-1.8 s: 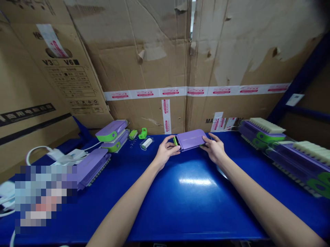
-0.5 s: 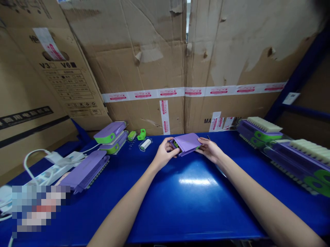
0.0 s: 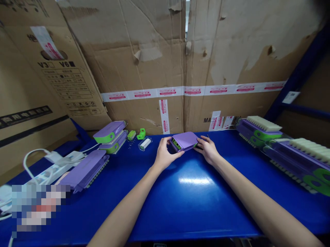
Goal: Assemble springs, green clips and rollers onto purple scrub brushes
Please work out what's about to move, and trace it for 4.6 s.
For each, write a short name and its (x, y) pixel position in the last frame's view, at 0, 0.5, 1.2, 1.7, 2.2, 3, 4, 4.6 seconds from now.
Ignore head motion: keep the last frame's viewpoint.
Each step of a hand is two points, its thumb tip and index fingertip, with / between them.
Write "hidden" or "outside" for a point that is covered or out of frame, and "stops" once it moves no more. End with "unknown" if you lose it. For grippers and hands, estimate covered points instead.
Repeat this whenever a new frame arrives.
small white roller: (145, 143) (145, 143) (145, 143) (148, 142) (151, 141) hidden (146, 134) hidden
left hand: (182, 152)/(172, 138) (180, 147)/(168, 142) (181, 152)/(171, 145) (163, 142)/(156, 136) (152, 138)/(146, 137) unknown
right hand: (197, 139)/(200, 135) (181, 154)/(184, 134) (183, 154)/(180, 137) (185, 151)/(183, 135) (186, 150)/(184, 134) (186, 150)/(184, 134) (186, 152)/(183, 134) (189, 157)/(180, 138)

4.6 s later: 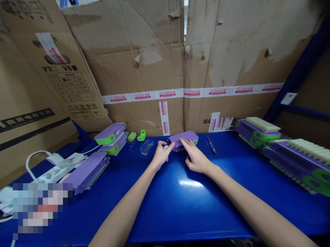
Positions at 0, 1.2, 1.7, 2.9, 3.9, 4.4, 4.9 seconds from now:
purple scrub brush with green clip: (183, 141) (184, 146) (184, 147) (184, 147) (185, 146) (186, 144) (188, 143)
small white roller: hidden (163, 148) (168, 147) (169, 148) (170, 147) (173, 141) (175, 142)
left hand: (174, 143)/(168, 144) (165, 141)/(166, 140) (170, 143)/(166, 141) (174, 149)/(173, 142) (170, 139)/(172, 144) (163, 135)/(168, 147) (161, 139)/(161, 146)
right hand: (189, 159)/(180, 139) (187, 149)/(187, 133) (189, 146)/(187, 132) (189, 146)/(187, 135) (189, 145)/(187, 137) (191, 143)/(191, 133) (193, 142)/(193, 132)

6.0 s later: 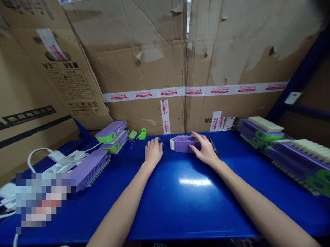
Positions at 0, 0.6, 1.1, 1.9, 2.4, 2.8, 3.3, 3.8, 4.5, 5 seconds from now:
purple scrub brush with green clip: (186, 144) (184, 145) (181, 149) (184, 146) (180, 145) (180, 146) (180, 148) stops
small white roller: (172, 145) (170, 146) (165, 148) (169, 145) hidden hidden hidden hidden hidden (167, 146)
left hand: (161, 144)/(159, 139) (161, 147)/(160, 144) (159, 145)/(158, 138) (173, 151)/(168, 137) (171, 142)/(170, 138) (172, 143)/(169, 140) (171, 143)/(169, 140) (171, 144)/(170, 143) (171, 144)/(170, 141) (174, 145)/(171, 139)
right hand: (192, 145)/(191, 132) (190, 147)/(188, 133) (187, 148)/(186, 134) (190, 146)/(188, 133) (187, 150)/(182, 141) (187, 149)/(183, 139) (188, 149)/(184, 140) (188, 149)/(183, 139) (188, 149)/(183, 140) (188, 146)/(188, 134)

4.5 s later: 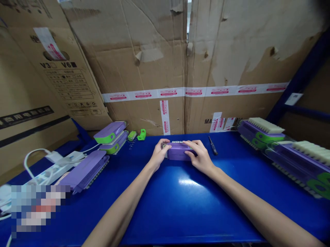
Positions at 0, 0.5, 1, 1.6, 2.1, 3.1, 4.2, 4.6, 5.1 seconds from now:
left hand: (170, 145)/(170, 142) (174, 146)/(170, 140) (174, 146)/(170, 142) (174, 145)/(169, 142) (175, 145)/(168, 142) (177, 161)/(168, 139) (179, 159)/(169, 141) (177, 154)/(168, 139) (175, 152)/(168, 139)
right hand: (187, 150)/(182, 141) (187, 147)/(188, 135) (188, 145)/(191, 136) (189, 144)/(191, 139) (189, 143)/(191, 138) (192, 142)/(193, 137) (193, 141)/(193, 138) (193, 142)/(193, 138) (192, 142)/(194, 134)

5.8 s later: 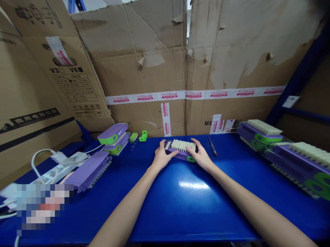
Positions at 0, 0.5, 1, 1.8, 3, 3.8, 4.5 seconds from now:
purple scrub brush without clip: (90, 171) (90, 171) (90, 171) (90, 171) hidden (144, 152) (154, 135)
right hand: (187, 146)/(190, 138) (184, 159)/(186, 139) (186, 158)/(187, 138) (188, 153)/(193, 136) (187, 153)/(192, 136) (186, 153)/(191, 136) (186, 148)/(195, 135)

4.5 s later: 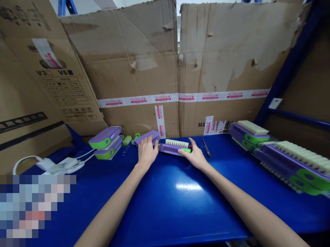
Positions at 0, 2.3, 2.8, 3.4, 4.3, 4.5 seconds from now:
purple scrub brush with green clip: (175, 148) (86, 175) (76, 183) stops
purple scrub brush without clip: (147, 139) (147, 140) (147, 140) (154, 139) (169, 143) (172, 143)
left hand: (156, 141)/(153, 137) (96, 166)/(81, 166) (123, 155)/(109, 149) (160, 146)/(157, 139) (162, 148)/(159, 138) (164, 152)/(163, 141)
right hand: (179, 150)/(188, 137) (175, 155)/(174, 145) (175, 154)/(175, 145) (176, 153)/(175, 144) (184, 147)/(185, 137) (180, 151)/(181, 138)

